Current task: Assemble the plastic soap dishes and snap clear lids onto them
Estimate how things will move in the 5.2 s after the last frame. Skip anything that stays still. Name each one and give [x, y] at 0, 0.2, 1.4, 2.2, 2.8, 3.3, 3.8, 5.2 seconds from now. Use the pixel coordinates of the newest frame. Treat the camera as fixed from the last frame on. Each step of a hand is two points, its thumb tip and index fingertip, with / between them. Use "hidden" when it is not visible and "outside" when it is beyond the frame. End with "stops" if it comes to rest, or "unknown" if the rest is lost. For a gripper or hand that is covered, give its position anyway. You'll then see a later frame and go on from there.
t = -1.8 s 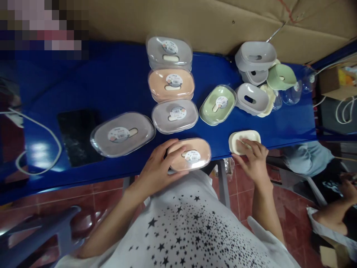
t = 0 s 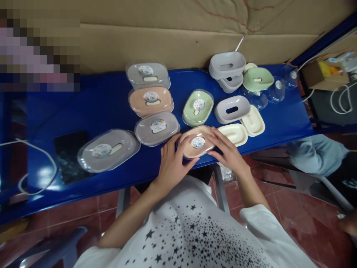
peach soap dish with clear lid: [197, 142] [200, 140] [204, 131] [195, 106] stops
cream drain tray: [233, 135] [233, 135] [233, 135] [225, 141] [189, 146] [187, 149] [180, 161] [173, 166]
cream drain tray: [253, 121] [253, 121] [253, 121] [253, 121] [253, 121] [253, 121] [255, 117] [203, 139]
clear lid with sticker: [257, 99] [257, 99] [257, 99] [257, 99] [265, 98] [191, 146] [241, 125] [241, 125]
left hand: [196, 156]/[190, 137] [200, 154]/[195, 135] [200, 148]/[202, 127] [214, 162]/[216, 151] [181, 162]/[181, 159] [183, 164]/[180, 141] [175, 176]/[176, 163] [156, 178]/[166, 173]
right hand: [209, 153]/[208, 135] [211, 151]/[213, 132] [211, 146]/[205, 135] [244, 138]/[240, 126] [263, 104]/[271, 96] [206, 161]/[204, 150] [248, 131]/[252, 122] [212, 154]/[206, 141]

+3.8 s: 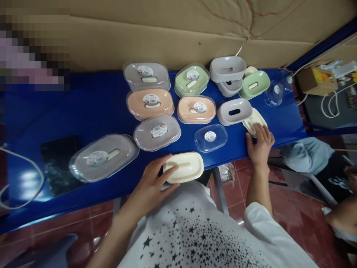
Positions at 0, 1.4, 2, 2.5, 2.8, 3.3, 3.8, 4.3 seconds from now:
cream drain tray: [184, 167] [178, 174] [188, 162] [170, 168] [161, 171] [175, 165] [178, 166] hidden
cream drain tray: [255, 121] [205, 143] [205, 143] [205, 143] [205, 143] [205, 139] [206, 136] [206, 136]
gray slotted soap dish body: [234, 112] [234, 112] [233, 138] [161, 175] [162, 170] [175, 166] [178, 168] [174, 167]
clear lid with sticker: [211, 138] [211, 138] [211, 138] [211, 138] [211, 138] [211, 138] [232, 152] [173, 165]
left hand: [176, 181]/[178, 168] [157, 185]/[170, 181] [174, 171]/[183, 164] [156, 189]/[137, 171] [158, 186]/[158, 171] [170, 179]/[167, 163] [173, 181]/[171, 167] [174, 179]/[162, 156]
right hand: [247, 135]/[252, 125] [214, 159]/[209, 147] [231, 153]/[235, 143] [173, 183]/[162, 185] [177, 181]/[166, 176] [211, 154]/[203, 145] [230, 165]/[233, 149] [181, 177]/[170, 174]

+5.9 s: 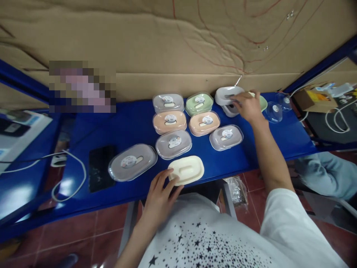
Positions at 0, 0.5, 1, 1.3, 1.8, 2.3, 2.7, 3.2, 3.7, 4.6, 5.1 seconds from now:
cream drain tray: [186, 170] [192, 168] [199, 166] [198, 168] [194, 170] [194, 168] [193, 168] hidden hidden hidden hidden
gray slotted soap dish body: [229, 95] [198, 161] [198, 167] [197, 170] [195, 171] [195, 169] [195, 170] [191, 173] [192, 172] [212, 140] [212, 140]
gray slotted soap dish body: [230, 110] [230, 110] [230, 110] [230, 110] [230, 110] [230, 110] [230, 110] [230, 110] [230, 110] [230, 110] [255, 105]
clear lid with sticker: hidden [226, 102] [226, 102] [226, 102] [225, 95] [209, 105] [207, 155] [192, 171] [193, 170] [212, 138] [212, 138]
left hand: [178, 184]/[180, 178] [191, 177]/[193, 162] [189, 179]/[194, 165] [190, 182]/[192, 170] [189, 185]/[189, 170] [189, 182]/[188, 167] [189, 183]/[185, 162] [190, 185]/[186, 160] [187, 182]/[187, 159] [207, 171]/[212, 160] [213, 179]/[218, 170]
right hand: [232, 99]/[231, 97] [208, 175]/[196, 173] [204, 182]/[193, 180] [236, 145]/[227, 137] [221, 104]/[228, 89] [207, 109]/[206, 95] [217, 148]/[209, 133] [194, 194]/[184, 173] [194, 188]/[183, 174] [249, 140]/[245, 125] [260, 118]/[261, 114]

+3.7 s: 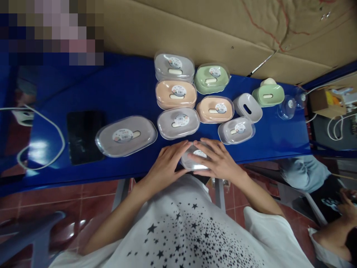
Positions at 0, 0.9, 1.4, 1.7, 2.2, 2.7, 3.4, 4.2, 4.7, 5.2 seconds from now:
cream drain tray: [268, 82] [268, 82] [268, 82] [268, 82] [271, 101] [250, 118] [204, 155] [192, 158] [195, 156] [198, 155]
gray slotted soap dish body: [196, 157] [222, 127] stops
gray slotted soap dish body: [248, 108] [248, 108] [277, 96] [209, 154] [186, 156] [192, 154] [173, 169] [189, 159] [192, 157] [196, 156]
green slotted soap dish body: [268, 95] [268, 95] [268, 95] [268, 95] [268, 95] [268, 95] [268, 95] [268, 95] [266, 88] [262, 103]
clear lid with sticker: [197, 156] [223, 124] stops
left hand: [188, 166]/[192, 143] [211, 158]/[218, 147] [216, 167]/[224, 159] [207, 170]/[216, 162] [183, 169]/[190, 161] [185, 167]/[192, 158] [169, 180]/[170, 171] [180, 172]/[188, 157] [184, 169]/[190, 154] [188, 168]/[190, 147]
right hand: [195, 173]/[186, 158] [262, 134]/[263, 116] [278, 112]/[279, 108] [226, 170]/[220, 164] [270, 105]/[270, 101] unknown

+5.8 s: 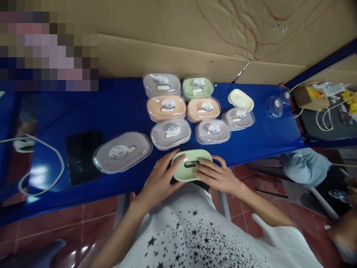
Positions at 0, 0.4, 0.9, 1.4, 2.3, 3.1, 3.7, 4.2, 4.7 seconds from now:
gray slotted soap dish body: [190, 177] [189, 177] [170, 173] [188, 167] [186, 166] [185, 169] [214, 99] [197, 91] [197, 91]
green slotted soap dish body: [191, 165] [191, 163] [189, 165] [249, 146] [256, 95] [256, 95] [256, 95] [268, 110] [197, 170]
clear lid with sticker: [274, 106] [274, 106] [274, 106] [274, 106] [282, 120] [185, 168] [213, 96] [196, 87] [196, 87]
left hand: [185, 177]/[186, 155] [186, 177]/[182, 153] [187, 182]/[175, 156] [186, 184]/[182, 161] [179, 178]/[182, 165] [178, 183]/[181, 158] [180, 178]/[183, 159] [179, 175]/[183, 162] [193, 186]/[199, 172]
right hand: [202, 175]/[194, 175] [202, 176]/[194, 171] [195, 183]/[189, 172] [250, 164]/[246, 152] [279, 122]/[280, 120] [192, 184]/[185, 173] [216, 114]/[217, 94] [265, 120]/[266, 115] [223, 168]/[220, 152]

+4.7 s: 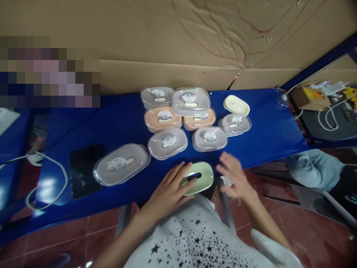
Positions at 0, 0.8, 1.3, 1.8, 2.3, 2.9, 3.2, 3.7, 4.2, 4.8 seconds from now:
cream drain tray: [237, 105] [221, 142] [210, 169] [182, 173] [180, 173] [180, 167] [179, 169] [179, 170] [180, 170] [177, 172]
green slotted soap dish body: [196, 178] [180, 175] [180, 175] [183, 173] [181, 174] [181, 168] [181, 170] [181, 171] [182, 171] [184, 171]
clear lid with sticker: [282, 99] [282, 99] [282, 99] [282, 99] [282, 99] [282, 99] [282, 99] [285, 97] [254, 139] [188, 169]
left hand: [191, 195]/[197, 180] [180, 192]/[181, 180] [179, 195]/[180, 181] [178, 194]/[178, 181] [172, 190]/[176, 177] [173, 185]/[175, 173] [171, 186]/[175, 176] [173, 189]/[174, 173] [172, 186]/[176, 175] [175, 192]/[178, 180]

